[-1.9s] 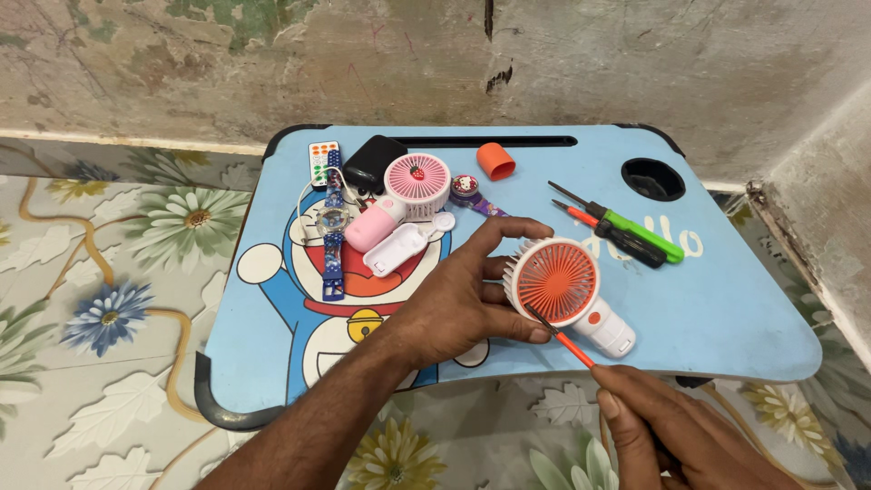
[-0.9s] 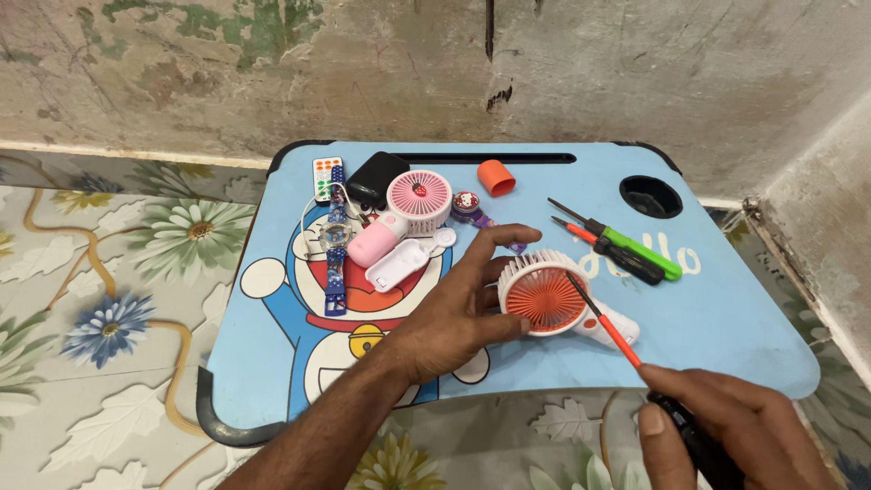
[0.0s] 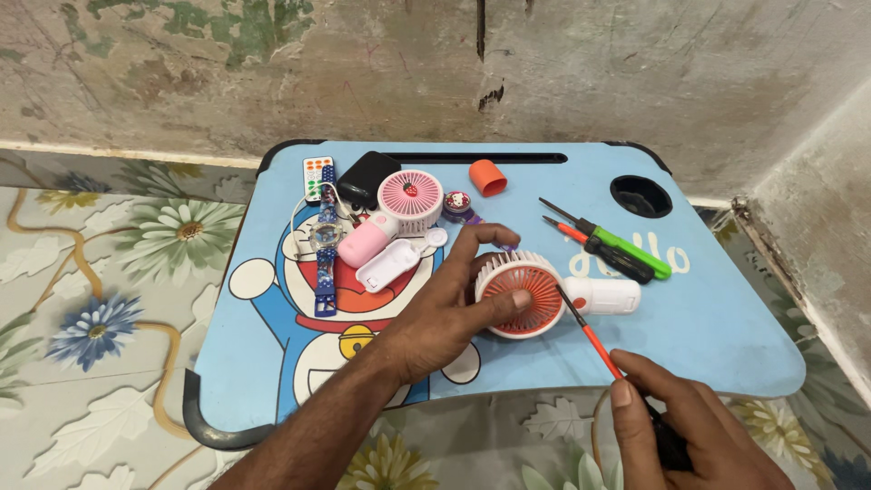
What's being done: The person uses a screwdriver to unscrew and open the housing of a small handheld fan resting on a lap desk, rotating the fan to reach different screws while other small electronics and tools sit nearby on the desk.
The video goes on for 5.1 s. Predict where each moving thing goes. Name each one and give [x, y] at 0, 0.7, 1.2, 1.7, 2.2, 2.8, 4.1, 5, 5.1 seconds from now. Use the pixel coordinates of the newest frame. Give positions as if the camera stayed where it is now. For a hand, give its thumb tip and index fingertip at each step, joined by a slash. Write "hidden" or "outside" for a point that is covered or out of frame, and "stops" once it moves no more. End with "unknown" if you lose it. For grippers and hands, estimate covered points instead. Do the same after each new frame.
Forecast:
white and orange handheld fan: [542, 294] [544, 304] [545, 310] [546, 307] [541, 298] [524, 264] [500, 243] stops
long black screwdriver with red shaft: [622, 378] [617, 383] [621, 385] [622, 384] [620, 377] [608, 318] [600, 259] stops
left hand: [530, 299]/[516, 247] [536, 308]/[545, 260] [541, 308]/[552, 266] [535, 296]/[548, 261] [539, 303]/[540, 262] [513, 285]/[511, 223] [508, 285]/[480, 209] [482, 242]/[478, 210] [477, 238]/[479, 210]
right hand: [617, 386]/[626, 355] [616, 388]/[619, 360] [627, 385]/[631, 363] [629, 383]/[630, 361] [615, 374]/[626, 346] [602, 335]/[608, 302] [617, 241]/[573, 239] [603, 245]/[575, 244] [603, 247]/[574, 244]

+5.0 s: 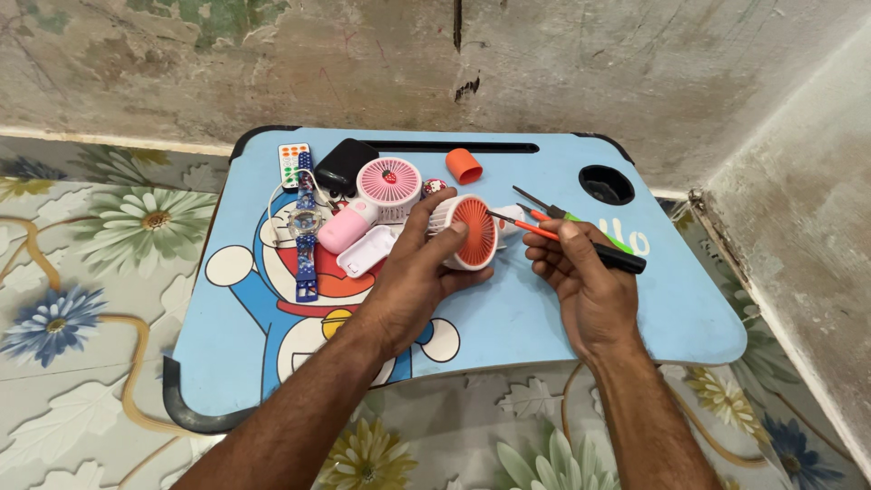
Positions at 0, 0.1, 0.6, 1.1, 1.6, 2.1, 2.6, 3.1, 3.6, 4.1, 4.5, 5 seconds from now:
long black screwdriver with red shaft: [568, 241] [567, 241] [560, 246] [568, 243] [572, 243] [576, 241] [580, 247] [581, 249] [567, 222] [568, 226] stops
green-handled screwdriver: [574, 220] [574, 220] [574, 220] [574, 220] [574, 220] [574, 220] [574, 220] [574, 220] [556, 191] [566, 182] stops
short black and orange screwdriver: [543, 218] [543, 218] [543, 218] [543, 218] [543, 218] [543, 218] [543, 218] [543, 218] [550, 207] [586, 211] stops
left hand: [459, 223]/[454, 194] [454, 219]/[455, 193] [469, 226]/[451, 195] [457, 252]/[463, 195] [456, 250]/[465, 197] [468, 228]/[468, 190] [465, 213]/[470, 190] [465, 213]/[472, 193] [447, 205]/[453, 188] stops
right hand: [571, 227]/[546, 227] [572, 229]/[545, 227] [560, 235]/[537, 225] [575, 234]/[544, 228] [579, 232]/[546, 228] [585, 227]/[555, 226] [549, 244]/[541, 225] [538, 246]/[541, 221] [573, 240]/[580, 224] [639, 238]/[656, 208] [640, 236]/[671, 223] [647, 245]/[670, 231]

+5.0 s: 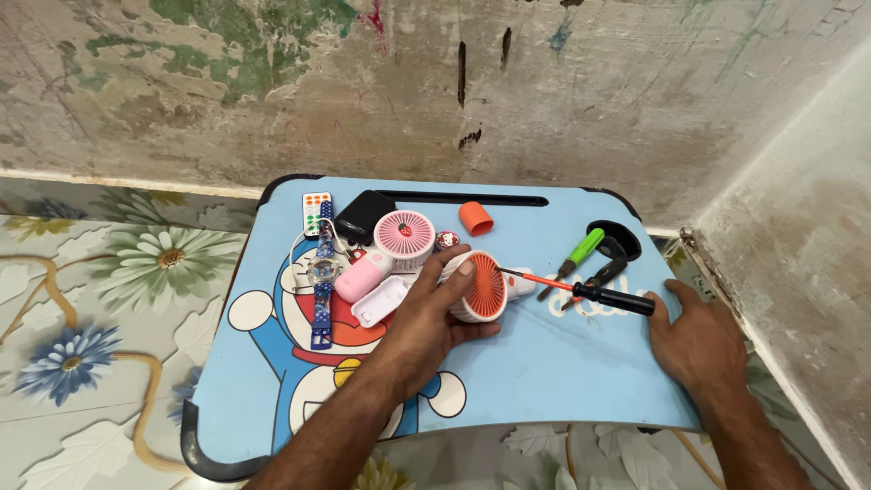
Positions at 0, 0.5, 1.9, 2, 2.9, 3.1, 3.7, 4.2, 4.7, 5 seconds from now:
white and orange handheld fan: [483, 284] [486, 289] [486, 271] [489, 270] [489, 266] [488, 268] [489, 265] [485, 259] stops
long black screwdriver with red shaft: [577, 289] [582, 291] [577, 269] [580, 269] [578, 263] [578, 261] [585, 261] [574, 252] [574, 278] [576, 281]
blue cartoon lap desk: [461, 312] [462, 316] [468, 337] [471, 336] [468, 328] stops
left hand: [464, 263]/[471, 250] [474, 261]/[477, 258] [466, 241]/[480, 246] [472, 241]/[482, 246] [466, 239]/[481, 242] [466, 240]/[481, 240] [471, 245]/[479, 235] [481, 254]/[475, 232] [485, 256]/[475, 228] [491, 270]/[476, 222]
right hand: [650, 297]/[672, 282] [657, 315]/[699, 296] [689, 340]/[732, 346] [690, 336]/[730, 336] [656, 289]/[684, 271] [633, 264]/[648, 252] [607, 249]/[614, 236] [575, 262]/[556, 225] [525, 255]/[523, 247] [538, 256]/[529, 253]

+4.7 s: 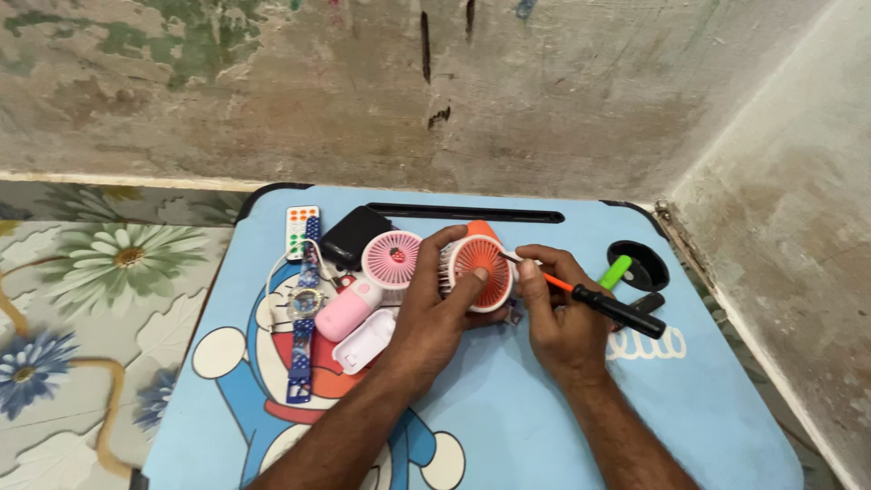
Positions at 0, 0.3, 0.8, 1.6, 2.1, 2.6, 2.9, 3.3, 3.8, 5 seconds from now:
left hand: [481, 271]/[468, 234] [488, 286]/[469, 227] [488, 286]/[474, 225] [481, 272]/[472, 226] [479, 273]/[469, 228] [475, 269]/[465, 228] [476, 261]/[464, 223] [474, 259]/[466, 222] [475, 267]/[469, 231] [465, 256]/[477, 233]
right hand: [525, 266]/[522, 255] [540, 267]/[528, 261] [546, 264]/[526, 269] [529, 274]/[526, 264] [549, 269]/[539, 268] [540, 271]/[536, 265] [535, 270]/[534, 260] [550, 272]/[543, 267] [545, 272]/[541, 276] [555, 269]/[558, 274]

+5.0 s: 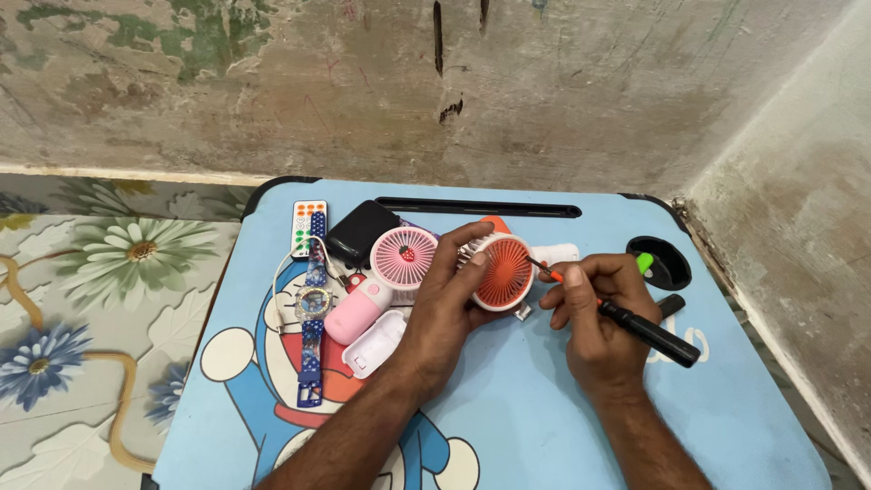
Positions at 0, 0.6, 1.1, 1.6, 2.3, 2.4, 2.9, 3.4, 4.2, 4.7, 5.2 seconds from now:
long black screwdriver with red shaft: [608, 309] [609, 301] [615, 296] [615, 293] [619, 299] [617, 299] [610, 302] [618, 303] [601, 302] [602, 300] [594, 282]
left hand: [477, 255]/[489, 230] [464, 245]/[486, 227] [459, 245]/[488, 226] [473, 251]/[485, 225] [486, 277]/[483, 228] [487, 275]/[483, 227] [481, 273]/[485, 227] [490, 287]/[483, 224] [501, 297]/[489, 221] [499, 301]/[487, 220] [508, 297]/[487, 220]
right hand: [572, 269]/[574, 274] [572, 268]/[559, 270] [582, 264]/[564, 267] [589, 261]/[566, 266] [594, 263]/[576, 259] [590, 264]/[574, 261] [576, 268]/[567, 259] [613, 270]/[572, 257] [581, 276]/[577, 275] [590, 271]/[571, 277] [568, 272]/[561, 259]

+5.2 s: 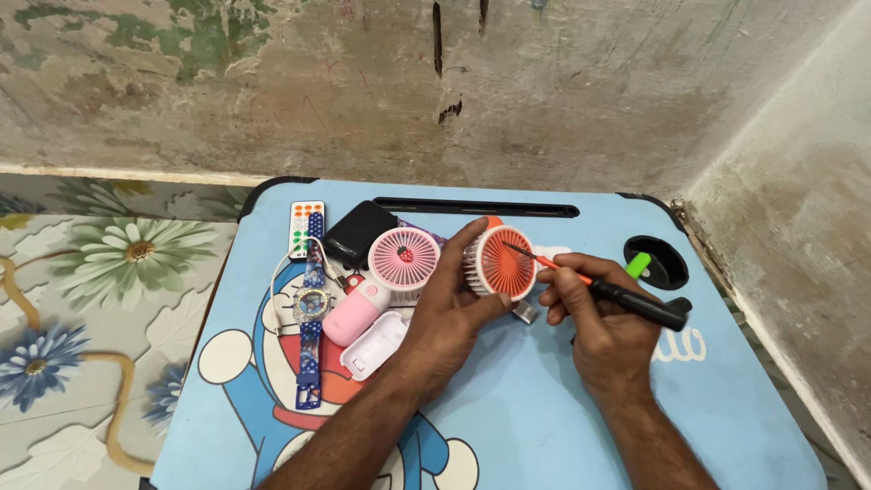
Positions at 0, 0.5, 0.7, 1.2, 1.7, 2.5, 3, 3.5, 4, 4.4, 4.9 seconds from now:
long black screwdriver with red shaft: [593, 284] [596, 287] [596, 289] [589, 294] [581, 300] [584, 297] [585, 297] [592, 305] [593, 311] [596, 312] [614, 296]
left hand: [507, 300]/[486, 223] [504, 303]/[491, 220] [509, 295]/[489, 221] [509, 291]/[487, 219] [504, 278]/[475, 222] [508, 285]/[481, 227] [507, 290]/[484, 226] [498, 291]/[486, 230] [497, 290]/[481, 232] [504, 290]/[495, 232] [486, 256]/[498, 228]
right hand: [568, 275]/[561, 262] [571, 276]/[556, 275] [570, 278]/[555, 275] [562, 281]/[546, 273] [551, 284]/[539, 271] [559, 278]/[549, 260] [573, 279]/[550, 260] [583, 283]/[567, 276] [591, 285]/[562, 280] [582, 282]/[563, 275] [610, 276]/[572, 271]

